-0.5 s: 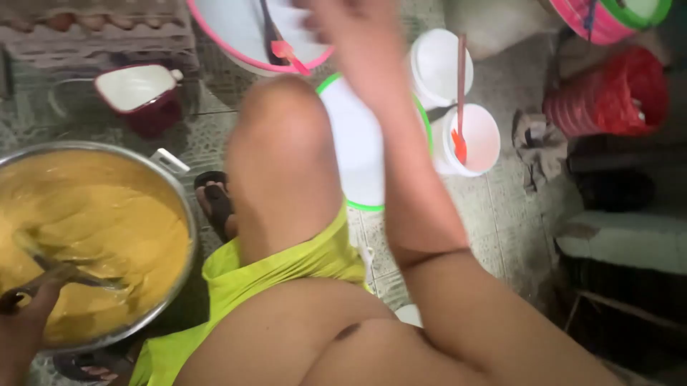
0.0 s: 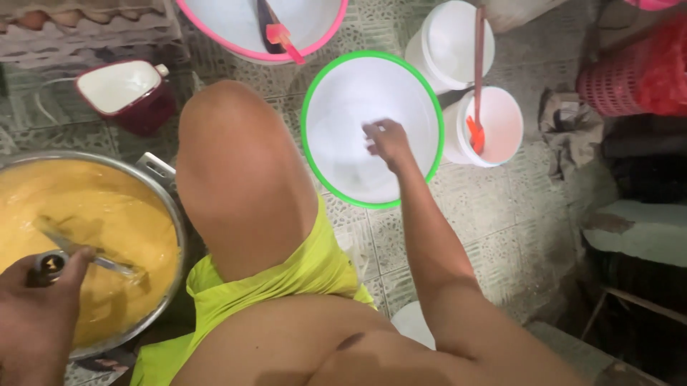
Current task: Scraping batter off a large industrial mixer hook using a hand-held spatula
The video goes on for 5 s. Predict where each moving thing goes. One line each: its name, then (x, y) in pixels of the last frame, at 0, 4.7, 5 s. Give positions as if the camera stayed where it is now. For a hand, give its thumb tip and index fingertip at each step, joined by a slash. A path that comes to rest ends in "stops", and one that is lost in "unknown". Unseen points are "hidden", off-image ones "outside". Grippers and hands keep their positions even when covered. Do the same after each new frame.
pink-red plastic spatula: (283, 42) (415, 37) (396, 23)
metal mixer paddle hook: (81, 257) hidden (147, 159)
right hand: (366, 126)/(368, 130) (453, 57)/(452, 58) (460, 24)/(453, 17)

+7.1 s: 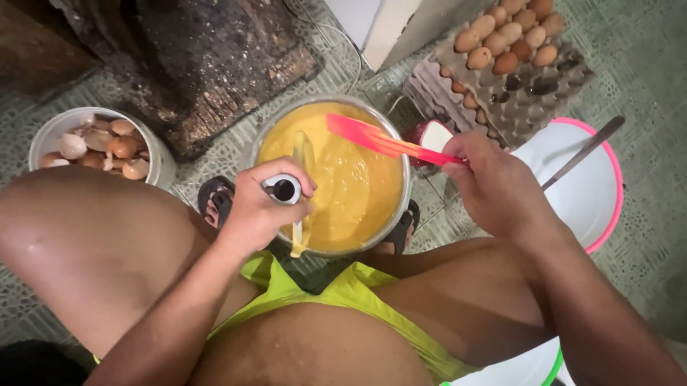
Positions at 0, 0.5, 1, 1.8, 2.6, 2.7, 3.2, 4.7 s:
pink-red plastic spatula: (386, 143) (352, 146) (376, 161) (343, 219) (411, 234) (425, 224) (451, 192) (425, 212)
metal mixer paddle hook: (297, 193) (292, 205) (332, 186) (305, 153) (305, 148) (307, 148) (304, 150) (314, 158)
left hand: (304, 209)/(306, 193) (301, 222)/(312, 214) (350, 178)/(371, 155) (330, 139)/(337, 123) (321, 133)/(330, 117) (322, 134)/(331, 116) (322, 140)/(330, 120) (335, 157)/(337, 141)
right hand: (454, 170)/(453, 158) (423, 166)/(420, 172) (424, 177)/(421, 172) (407, 232)/(398, 223) (477, 265)/(463, 245) (482, 251)/(473, 238) (497, 234)/(500, 230) (497, 264)/(486, 247)

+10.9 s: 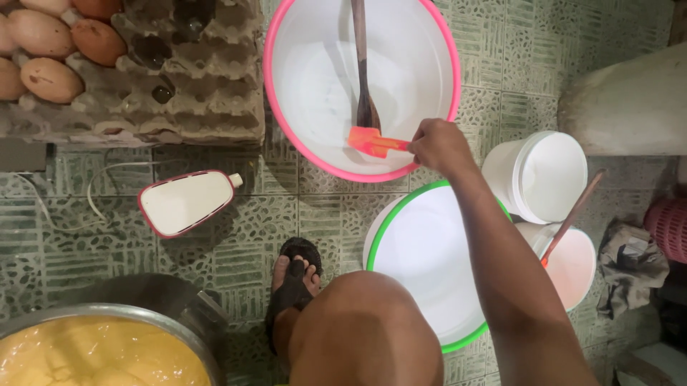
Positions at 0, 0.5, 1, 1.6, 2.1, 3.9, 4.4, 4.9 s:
pink-red plastic spatula: (382, 143) (363, 143) (268, 158) outside outside outside stops
right hand: (415, 150)/(416, 150) (398, 148)/(399, 148) (366, 143)/(356, 133) (49, 324)/(44, 321) (55, 352)/(37, 353) unknown

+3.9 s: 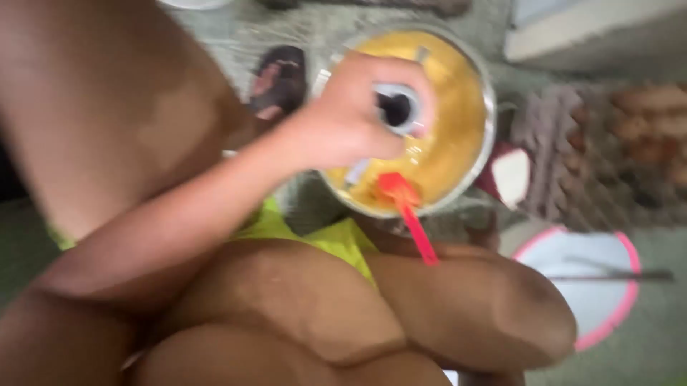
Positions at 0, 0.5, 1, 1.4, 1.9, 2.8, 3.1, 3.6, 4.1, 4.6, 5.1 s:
pink-red plastic spatula: (407, 212) (407, 212) (407, 212) (407, 212) (407, 212) (407, 212) (407, 212) (395, 201) (418, 217) (428, 203) (498, 215)
metal mixer paddle hook: (388, 120) (381, 136) (379, 136) (379, 139) (382, 136) (383, 134) (376, 133) (372, 117) (367, 114) (368, 114) (372, 94)
left hand: (394, 145)/(416, 133) (386, 156)/(407, 143) (378, 157)/(399, 146) (377, 161)/(397, 150) (385, 159)/(403, 149) (398, 142)/(419, 133) (394, 139)/(415, 129) (389, 124)/(411, 107) (383, 122)/(405, 105) (383, 118)/(407, 100) (357, 93)/(370, 54)

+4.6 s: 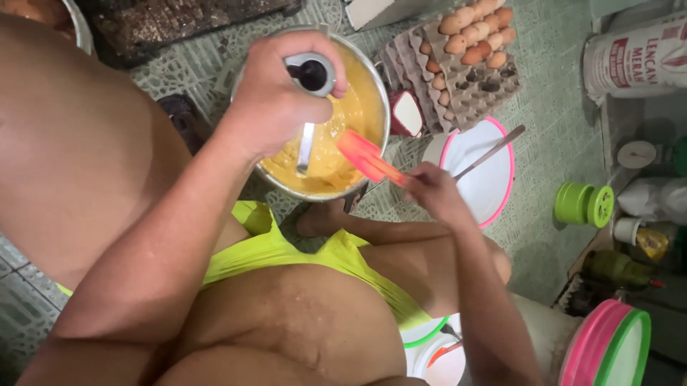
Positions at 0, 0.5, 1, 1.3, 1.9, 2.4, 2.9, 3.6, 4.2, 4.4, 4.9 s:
pink-red plastic spatula: (375, 163) (433, 150) (368, 154) (368, 167) (373, 161) (387, 129) (389, 103) (414, 172) (368, 128) (374, 104) (371, 154)
metal mixer paddle hook: (308, 110) (306, 92) (307, 103) (309, 100) (307, 103) (310, 111) (315, 118) (300, 97) (313, 106) (308, 103) (304, 111)
left hand: (321, 109)/(337, 88) (292, 96)/(293, 59) (285, 117)/(294, 81) (291, 114)/(301, 79) (293, 119)/(302, 86) (290, 125)/(301, 91) (295, 135)/(310, 107) (270, 113)/(278, 73) (288, 129)/(293, 91) (284, 129)/(291, 93) (277, 136)/(282, 100)
right hand: (406, 181)/(406, 182) (463, 194)/(469, 192) (420, 166)/(414, 158) (392, 204)/(396, 198) (392, 202)/(396, 198) (400, 183)/(402, 179) (407, 162)/(408, 155) (443, 213)/(444, 207) (384, 184)/(387, 181) (389, 171)/(392, 165) (397, 190)/(398, 189)

